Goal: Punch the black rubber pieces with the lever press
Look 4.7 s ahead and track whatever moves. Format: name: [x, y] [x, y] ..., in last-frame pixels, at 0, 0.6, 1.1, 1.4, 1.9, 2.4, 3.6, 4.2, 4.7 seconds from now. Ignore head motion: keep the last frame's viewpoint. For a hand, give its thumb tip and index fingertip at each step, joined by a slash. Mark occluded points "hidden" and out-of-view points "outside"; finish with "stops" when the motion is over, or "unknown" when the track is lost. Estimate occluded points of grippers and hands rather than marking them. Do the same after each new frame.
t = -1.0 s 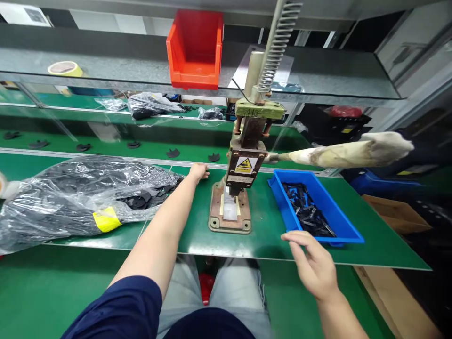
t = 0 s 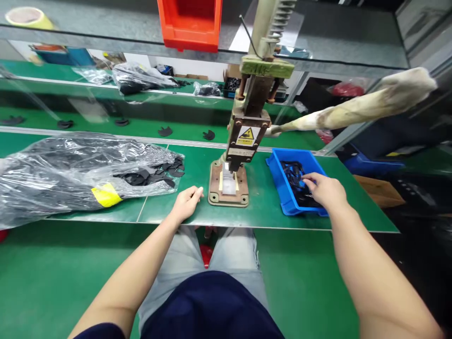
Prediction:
tape-wrapped press lever: [350, 111] [350, 111] [350, 111] [350, 111] [359, 128] [281, 172] [284, 173] stops
black plastic clip: [302, 179] [230, 209] [230, 210] [223, 184] [230, 175] hidden hidden hidden hidden
flat black rubber piece: hidden hidden hidden hidden hidden hidden [212, 172] [225, 175] [226, 175]
left hand: [202, 188]/[201, 199] [229, 215]/[229, 205] [228, 217]/[229, 211] [218, 187]/[220, 185] [222, 179]/[228, 178] [215, 177]/[218, 174] [214, 169]/[206, 174] [230, 175]/[220, 175] [230, 176]/[224, 176]
right hand: [305, 178]/[304, 178] [239, 213]/[236, 200] [237, 213]/[233, 199] [278, 179]/[272, 170] [428, 110]/[342, 119] [276, 205]/[279, 211] [277, 205]/[279, 211] stops

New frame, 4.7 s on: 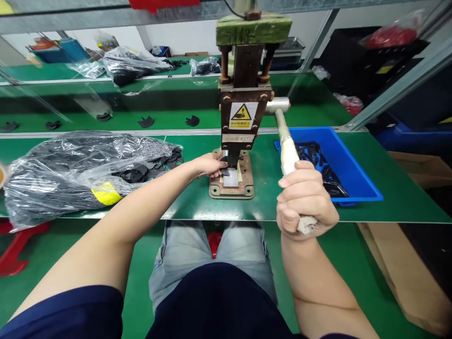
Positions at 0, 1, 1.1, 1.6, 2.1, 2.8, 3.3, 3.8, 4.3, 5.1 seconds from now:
tape-wrapped press lever: [290, 158] [284, 156] [285, 156] [286, 160] [286, 160] [285, 157] [349, 132] [372, 60] stops
black plastic clip: hidden hidden hidden hidden hidden hidden hidden [227, 194] [232, 202] [226, 202]
flat black rubber piece: [225, 166] [227, 168] [227, 168] [227, 168] [227, 168] [227, 168] [227, 168] [226, 190] [227, 199] [217, 197]
flat black rubber piece: hidden hidden [167, 174] [175, 162] [215, 161] [220, 165] [220, 165] [209, 190] [212, 199] [213, 198]
left hand: [231, 166]/[225, 167] [167, 175]/[163, 169] [167, 178]/[165, 170] [174, 161]/[175, 161] [221, 165]/[215, 165] [227, 164]/[217, 165] [227, 163]/[218, 167] [216, 190]/[203, 193] [225, 196]/[209, 200] [220, 197]/[208, 187]
right hand: [281, 208]/[282, 210] [280, 205]/[284, 208] [281, 205]/[284, 207] [281, 206]/[283, 208] [283, 208]/[283, 209] [284, 205]/[283, 209] [356, 164]/[408, 100] [222, 199]/[225, 189] [220, 202]/[222, 200] [222, 205]/[219, 203]

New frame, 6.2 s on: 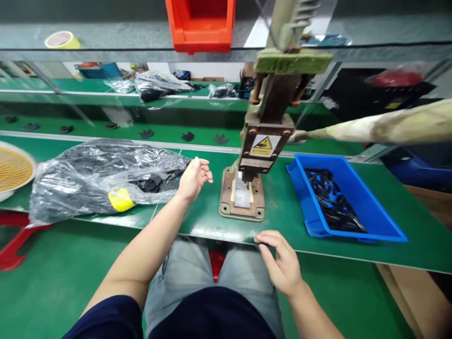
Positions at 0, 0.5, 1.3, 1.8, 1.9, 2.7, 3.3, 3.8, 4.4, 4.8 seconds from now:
left hand: [197, 154]/[206, 162] [162, 209]/[185, 209] [155, 216]/[180, 219] [162, 300]/[188, 271] outside/[197, 300] [219, 338]/[199, 324] outside/[213, 334] outside/[219, 319] outside/[229, 319] [246, 329]/[227, 305]
right hand: [262, 248]/[257, 239] [245, 261]/[239, 254] [245, 264]/[238, 256] [220, 265]/[215, 256] [218, 263]/[213, 256] [224, 265]/[229, 259] [232, 263]/[233, 265] [237, 262]/[246, 263] [244, 261]/[249, 263] [245, 256]/[252, 252]

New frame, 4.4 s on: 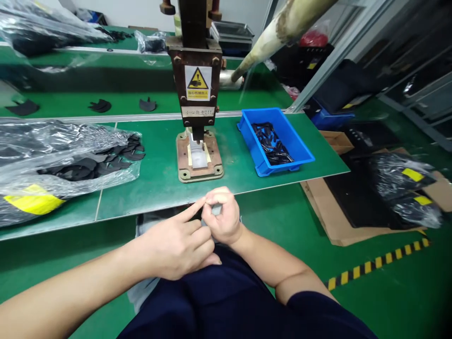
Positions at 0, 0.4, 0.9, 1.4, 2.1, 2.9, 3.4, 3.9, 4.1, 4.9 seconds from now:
tape-wrapped press lever: [279, 30] [279, 30] [279, 30] [279, 30] [279, 30] [279, 30] [279, 30] [319, 7] [313, 49] [247, 125]
black plastic clip: hidden hidden hidden hidden [276, 146] [198, 197] [191, 168] [199, 146] [199, 146] hidden
left hand: [218, 260]/[201, 250] [215, 250]/[199, 242] [218, 247]/[208, 245] [164, 184]/[167, 181] [162, 183]/[162, 179] [187, 201]/[189, 196] [194, 171]/[192, 168] [193, 149]/[196, 150] [193, 149]/[196, 149] [128, 155]/[136, 147]
right hand: [207, 205]/[209, 202] [208, 201]/[211, 193] [207, 201]/[209, 194] [280, 148]/[279, 145] [278, 149]/[278, 146] [206, 199]/[205, 192] [234, 160]/[232, 153] unknown

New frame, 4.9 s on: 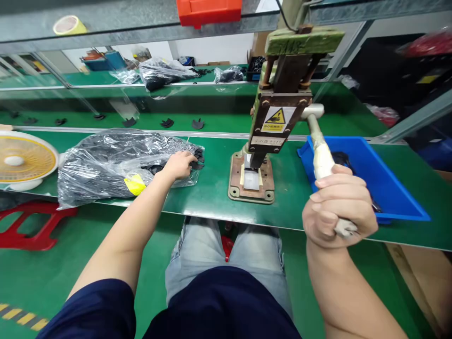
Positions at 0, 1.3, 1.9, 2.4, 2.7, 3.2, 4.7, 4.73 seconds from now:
flat black rubber piece: [196, 163] [251, 169] [249, 168] [253, 171] stops
flat black rubber piece: hidden hidden hidden [201, 161] [203, 160] [217, 170] [240, 165] [240, 166]
left hand: [191, 166]/[198, 160] [255, 168]/[243, 168] [254, 170]/[248, 169] [199, 163]/[201, 157] [200, 165]/[203, 159] [219, 169]/[219, 164] [248, 167]/[240, 170] [248, 167]/[240, 171]

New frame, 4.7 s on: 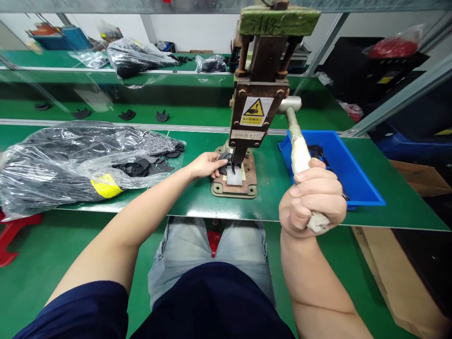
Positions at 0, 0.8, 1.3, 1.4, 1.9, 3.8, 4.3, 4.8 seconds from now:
tape-wrapped press lever: [302, 156] [300, 157] outside outside [422, 50] stops
flat black rubber piece: [233, 167] [233, 167] [213, 153] [211, 147] [218, 187] [194, 113] stops
flat black rubber piece: [224, 160] [225, 163] [212, 154] [208, 148] [218, 177] [194, 113] stops
left hand: [231, 161]/[223, 165] [230, 162]/[222, 168] [220, 151]/[209, 157] [213, 145]/[203, 152] [215, 178]/[209, 188] [204, 130]/[202, 136] [189, 179]/[192, 191] [156, 176]/[170, 182]

